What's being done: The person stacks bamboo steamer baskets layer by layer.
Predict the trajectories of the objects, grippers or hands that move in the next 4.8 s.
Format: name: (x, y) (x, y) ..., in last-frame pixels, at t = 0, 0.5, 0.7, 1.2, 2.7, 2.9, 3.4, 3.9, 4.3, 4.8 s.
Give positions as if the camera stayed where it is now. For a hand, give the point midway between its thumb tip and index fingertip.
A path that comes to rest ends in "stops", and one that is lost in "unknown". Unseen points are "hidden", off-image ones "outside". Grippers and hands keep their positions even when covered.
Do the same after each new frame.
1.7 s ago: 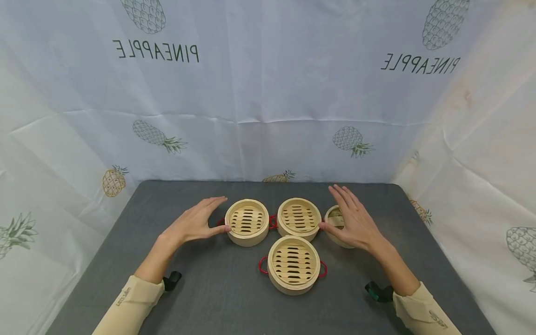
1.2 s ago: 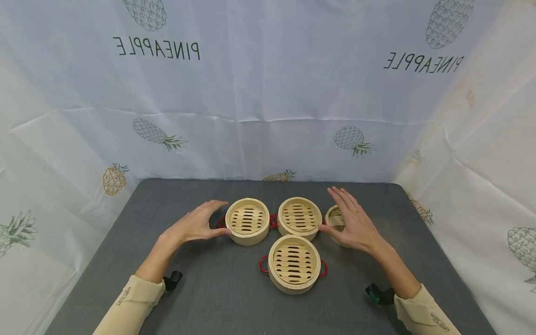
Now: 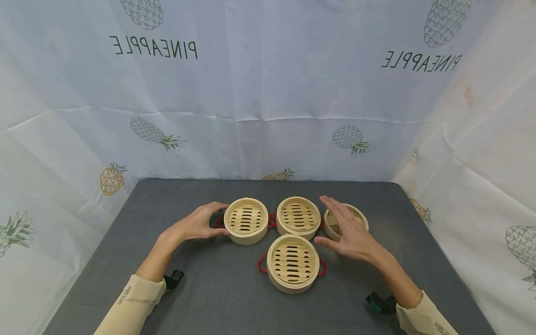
bamboo steamer basket with red handles: (293, 262) (293, 262) (293, 262) (293, 262) (293, 262) (293, 262) (292, 262) (290, 262) (283, 254) (278, 251)
right hand: (319, 221) (316, 227) (316, 230) (313, 242) (300, 264) (298, 265) (295, 264) (293, 262) (287, 254) (282, 252)

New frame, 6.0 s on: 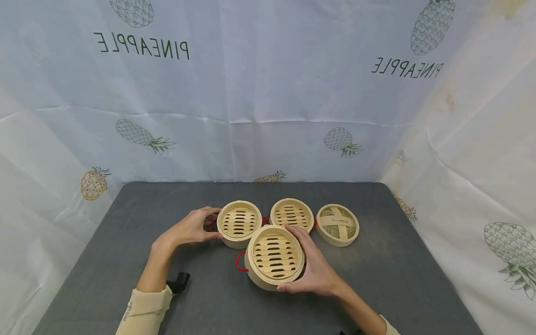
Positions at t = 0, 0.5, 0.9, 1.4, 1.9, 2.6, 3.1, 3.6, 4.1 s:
bamboo steamer basket with red handles: (276, 256) (270, 246) (263, 234) (263, 232) (261, 229) (255, 222) (250, 218) (245, 215) (242, 215)
right hand: (280, 257) (276, 247) (269, 234) (268, 232) (266, 229) (259, 221) (255, 217) (250, 213) (246, 212)

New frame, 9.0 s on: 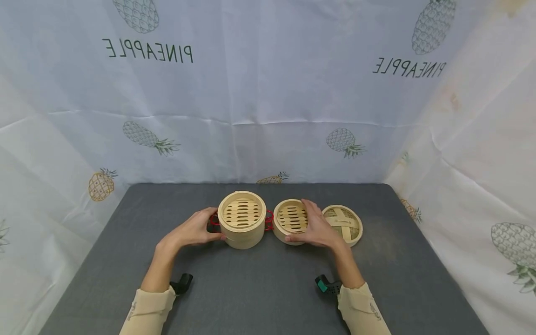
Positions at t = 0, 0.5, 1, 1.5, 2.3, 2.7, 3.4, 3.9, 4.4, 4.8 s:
bamboo steamer basket with red handles: (293, 221) (294, 221) (294, 220) (295, 218) (302, 216) (304, 214) (301, 210) (300, 204) (293, 200) (288, 199)

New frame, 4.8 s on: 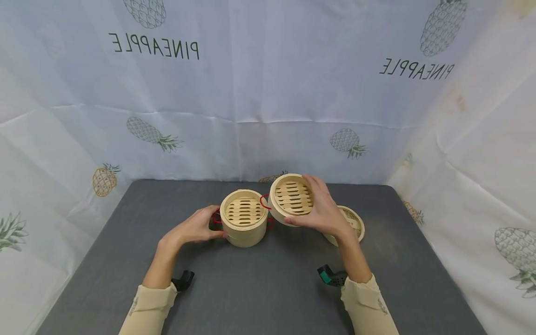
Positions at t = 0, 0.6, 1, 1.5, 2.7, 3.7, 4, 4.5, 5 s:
bamboo steamer basket with red handles: (292, 199) (284, 196) (280, 196) (272, 197) (254, 197) (242, 200) stops
right hand: (293, 197) (285, 194) (280, 194) (273, 193) (253, 194) (242, 197) stops

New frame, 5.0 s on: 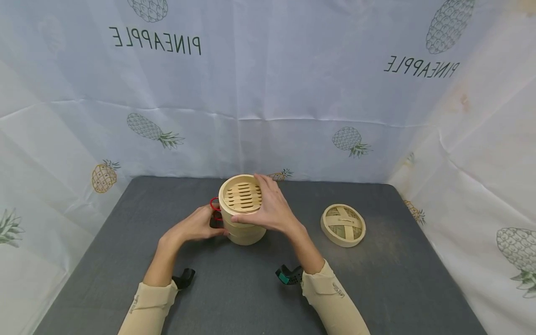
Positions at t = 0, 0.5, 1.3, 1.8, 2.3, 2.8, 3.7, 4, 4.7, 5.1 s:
right hand: (242, 196) (244, 197) (249, 197) (266, 200) (284, 204) (304, 203) (336, 206) (340, 209) (341, 213) (342, 215)

